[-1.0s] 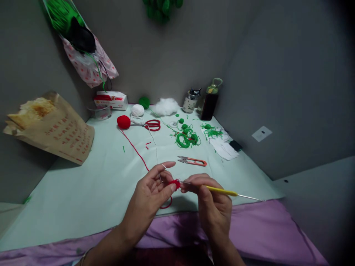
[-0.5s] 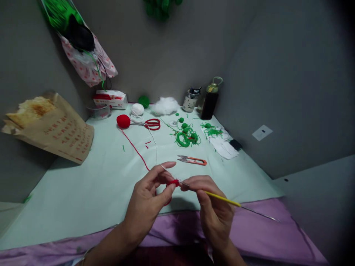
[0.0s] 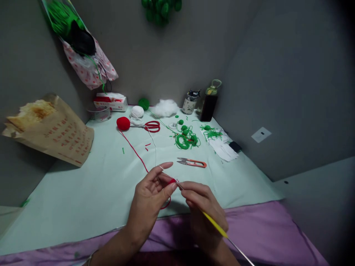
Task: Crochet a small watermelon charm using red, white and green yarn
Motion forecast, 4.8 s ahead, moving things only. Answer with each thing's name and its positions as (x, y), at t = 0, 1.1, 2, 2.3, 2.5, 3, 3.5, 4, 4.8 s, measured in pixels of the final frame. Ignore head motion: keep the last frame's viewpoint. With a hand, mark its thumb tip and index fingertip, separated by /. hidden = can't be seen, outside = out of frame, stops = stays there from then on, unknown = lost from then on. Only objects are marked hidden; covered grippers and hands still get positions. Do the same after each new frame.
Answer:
yellow-handled crochet hook: (214, 224) (204, 183) (208, 181) (209, 181) (208, 182) (211, 184) (214, 192) (211, 194) (216, 213)
small red and white crochet piece: (172, 182) (183, 189) (190, 189) (188, 190) (186, 191) (187, 194) (185, 189) (182, 187) (181, 188)
left hand: (178, 183)/(172, 166) (189, 193)/(187, 170) (180, 192)/(182, 170) (178, 186)/(180, 173) (175, 181)/(179, 170) (174, 178)/(177, 168) (173, 178)/(179, 166) (174, 185)/(193, 170) (185, 189)/(181, 165)
right hand: (188, 199)/(181, 194) (189, 186)/(190, 184) (193, 185)/(193, 188) (192, 184)/(192, 187) (190, 186)/(189, 189) (191, 187)/(191, 190) (190, 187)/(187, 190) (189, 187)/(185, 188) (188, 193)/(181, 193)

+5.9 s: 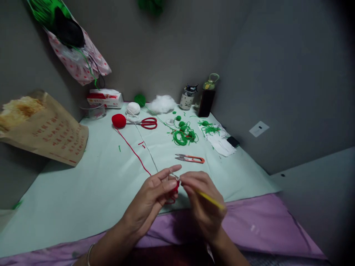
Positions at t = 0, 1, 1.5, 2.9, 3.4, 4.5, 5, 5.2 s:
yellow-handled crochet hook: (211, 200) (220, 188) (225, 202) (217, 178) (224, 203) (213, 207) (218, 185) (212, 192)
small red and white crochet piece: (175, 188) (175, 187) (175, 184) (184, 183) (177, 179) (175, 180) (172, 185) (178, 189)
left hand: (178, 178)/(178, 165) (176, 180)/(177, 168) (176, 183)/(175, 166) (171, 174)/(178, 160) (175, 182)/(178, 162) (175, 181)/(171, 164) (175, 182)/(176, 167) (180, 188)/(182, 169)
right hand: (188, 185)/(182, 179) (198, 185)/(190, 186) (194, 191)/(185, 192) (201, 177)/(195, 181) (193, 190)/(183, 192) (187, 187)/(178, 183) (196, 183)/(189, 185) (188, 183)/(181, 184)

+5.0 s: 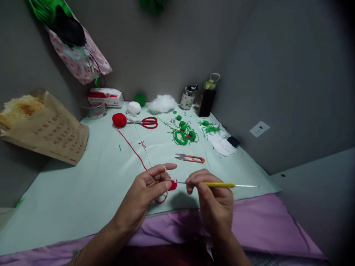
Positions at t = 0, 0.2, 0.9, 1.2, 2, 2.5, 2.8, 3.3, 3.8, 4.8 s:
yellow-handled crochet hook: (219, 185) (212, 192) (207, 186) (211, 176) (222, 190) (223, 195) (225, 202) (200, 226) (212, 194) (212, 173)
small red and white crochet piece: (172, 185) (178, 188) (180, 190) (178, 186) (175, 188) (174, 187) (174, 187) (175, 186) (179, 190) (177, 187)
left hand: (175, 182)/(177, 166) (181, 187)/(182, 169) (183, 185)/(181, 165) (180, 186)/(179, 167) (177, 184)/(179, 167) (179, 187)/(180, 168) (179, 187)/(180, 168) (182, 187)/(178, 164) (184, 189)/(181, 167) (180, 183)/(180, 167)
right hand: (197, 183)/(190, 185) (189, 183)/(182, 184) (188, 181)/(183, 183) (196, 176)/(191, 178) (198, 185)/(191, 188) (198, 191)/(191, 192) (195, 194)/(186, 193) (181, 200)/(173, 191) (189, 185)/(182, 186) (198, 174)/(192, 178)

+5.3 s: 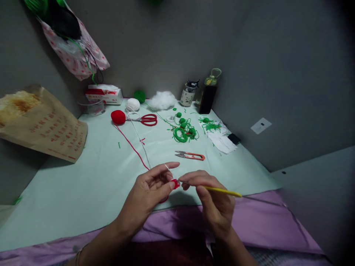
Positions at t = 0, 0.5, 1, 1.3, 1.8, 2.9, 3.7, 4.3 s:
yellow-handled crochet hook: (222, 191) (205, 236) (201, 225) (219, 189) (212, 195) (220, 186) (211, 215) (217, 212)
left hand: (178, 181)/(178, 164) (176, 179)/(172, 156) (179, 180)/(176, 159) (174, 177)/(175, 162) (178, 177)/(178, 163) (178, 183)/(178, 166) (172, 172)/(179, 161) (170, 173)/(175, 161)
right hand: (196, 186)/(187, 187) (182, 199)/(173, 193) (180, 198)/(176, 187) (193, 184)/(183, 183) (189, 183)/(181, 178) (198, 183)/(189, 184) (187, 193)/(176, 188) (188, 193)/(178, 190)

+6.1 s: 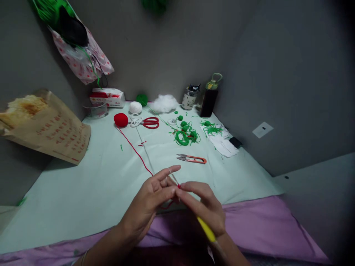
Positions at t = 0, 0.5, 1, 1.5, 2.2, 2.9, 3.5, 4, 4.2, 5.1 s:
yellow-handled crochet hook: (205, 228) (214, 196) (213, 182) (211, 185) (212, 182) (220, 183) (217, 228) (223, 195) (216, 191) (204, 180)
right hand: (185, 199)/(177, 191) (187, 187)/(179, 184) (194, 179)/(187, 182) (191, 181)/(185, 182) (192, 179)/(186, 181) (200, 182)/(193, 187) (188, 200)/(179, 193) (198, 188)/(189, 186) (192, 184)/(184, 184) (186, 177)/(181, 177)

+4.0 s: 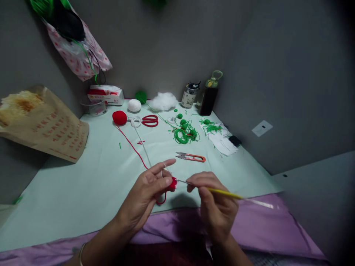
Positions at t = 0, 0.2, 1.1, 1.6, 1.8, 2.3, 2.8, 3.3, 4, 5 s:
yellow-handled crochet hook: (223, 193) (216, 190) (204, 178) (203, 192) (189, 215) (173, 200) (165, 194) (154, 192) (157, 192) (159, 195)
small red and white crochet piece: (172, 184) (178, 184) (176, 183) (175, 184) (176, 179) (172, 175) (157, 173) (151, 170) (154, 170) (154, 169)
orange thread snips: (191, 157) (191, 157) (191, 157) (191, 157) (191, 157) (191, 157) (191, 157) (190, 157) (170, 178) (170, 178)
left hand: (178, 178)/(177, 161) (182, 180)/(178, 160) (177, 181)/(175, 163) (180, 183)/(174, 163) (177, 178)/(175, 163) (172, 172)/(170, 164) (164, 164)/(162, 156) (155, 161)/(152, 154) (156, 161)/(153, 155) (157, 164)/(155, 157)
right hand: (197, 186)/(188, 184) (191, 182)/(184, 182) (186, 175)/(181, 175) (182, 182)/(177, 179) (180, 195)/(173, 185) (173, 181)/(172, 163) (186, 163)/(180, 156) (194, 162)/(189, 159) (176, 179)/(167, 182) (174, 178)/(166, 182)

